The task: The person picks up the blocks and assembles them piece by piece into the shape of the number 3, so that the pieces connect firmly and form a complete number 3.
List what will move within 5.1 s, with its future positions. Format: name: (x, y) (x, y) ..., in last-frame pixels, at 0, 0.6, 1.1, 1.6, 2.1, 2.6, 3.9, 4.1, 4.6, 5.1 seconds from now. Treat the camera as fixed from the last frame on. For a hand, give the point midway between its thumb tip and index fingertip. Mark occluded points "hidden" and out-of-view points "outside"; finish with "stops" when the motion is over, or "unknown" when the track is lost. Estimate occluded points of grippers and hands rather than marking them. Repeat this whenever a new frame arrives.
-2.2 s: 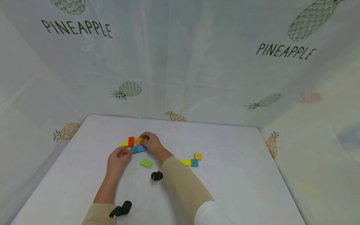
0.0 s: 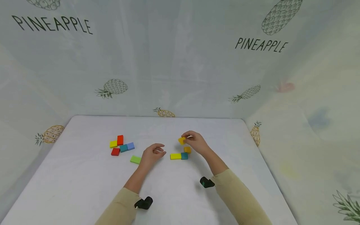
orange square block: (182, 141) (191, 148) (194, 154) (194, 159) (192, 161) stops
left hand: (165, 151) (171, 154) (171, 158) stops
right hand: (183, 140) (193, 147) (195, 154) (195, 158) (193, 161) (191, 164) stops

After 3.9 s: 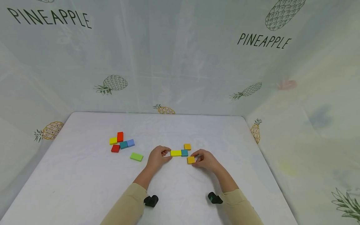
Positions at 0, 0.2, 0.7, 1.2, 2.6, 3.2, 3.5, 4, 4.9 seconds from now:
left hand: (172, 156) (171, 156) (171, 156) (171, 156) (172, 156) (163, 148) (153, 148) (131, 149) (115, 153)
right hand: (193, 162) (193, 163) (194, 162) (193, 161) (193, 161) (183, 154) (170, 153) (150, 151) (133, 146)

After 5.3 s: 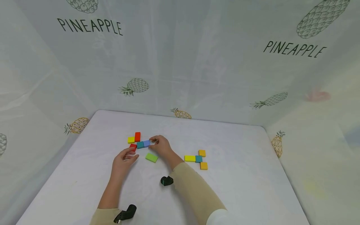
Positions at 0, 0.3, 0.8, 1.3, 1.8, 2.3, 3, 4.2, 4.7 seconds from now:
light blue square block: (147, 143) (147, 143) (147, 143) (151, 146) (161, 144) (175, 145) (194, 150) (207, 170) (204, 175)
left hand: (135, 153) (135, 153) (136, 153) (143, 152) (158, 149) (172, 149) (185, 154) (186, 159) (187, 160)
right hand: (148, 145) (147, 145) (148, 145) (151, 147) (161, 146) (176, 146) (197, 153) (210, 174) (208, 179)

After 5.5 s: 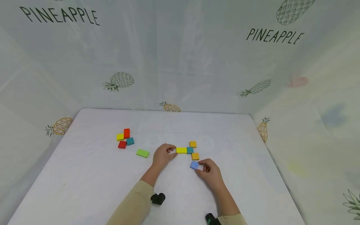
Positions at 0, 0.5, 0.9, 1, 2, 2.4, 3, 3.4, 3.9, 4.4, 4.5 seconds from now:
light green rectangular block: (143, 153) (143, 153) (143, 153) (143, 153) (143, 153) (143, 153) (143, 153) (143, 153) (144, 154) (147, 156) (150, 157)
left hand: (177, 153) (177, 153) (177, 153) (177, 153) (159, 159) (148, 158) (140, 155) (139, 155) (138, 157) (142, 158) (144, 159)

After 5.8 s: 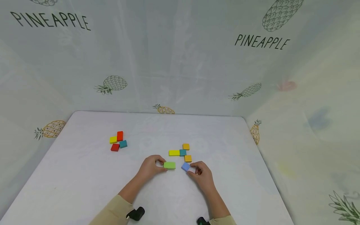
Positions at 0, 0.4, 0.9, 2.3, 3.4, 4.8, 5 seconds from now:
light green rectangular block: (169, 165) (174, 168) stops
left hand: (167, 169) (172, 172) (173, 174) (173, 174) (153, 162) (116, 150) (115, 150)

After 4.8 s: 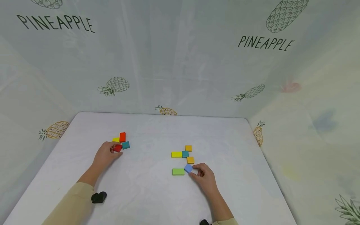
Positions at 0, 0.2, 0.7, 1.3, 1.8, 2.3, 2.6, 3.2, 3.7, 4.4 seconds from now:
red square block: (118, 148) (118, 148) (116, 147) (124, 149) (135, 153) (147, 159) (153, 163) (162, 168) (166, 169) (167, 171)
left hand: (119, 151) (117, 151) (116, 151) (124, 151) (136, 156) (148, 163) (155, 167) (164, 172) (168, 174) (169, 176)

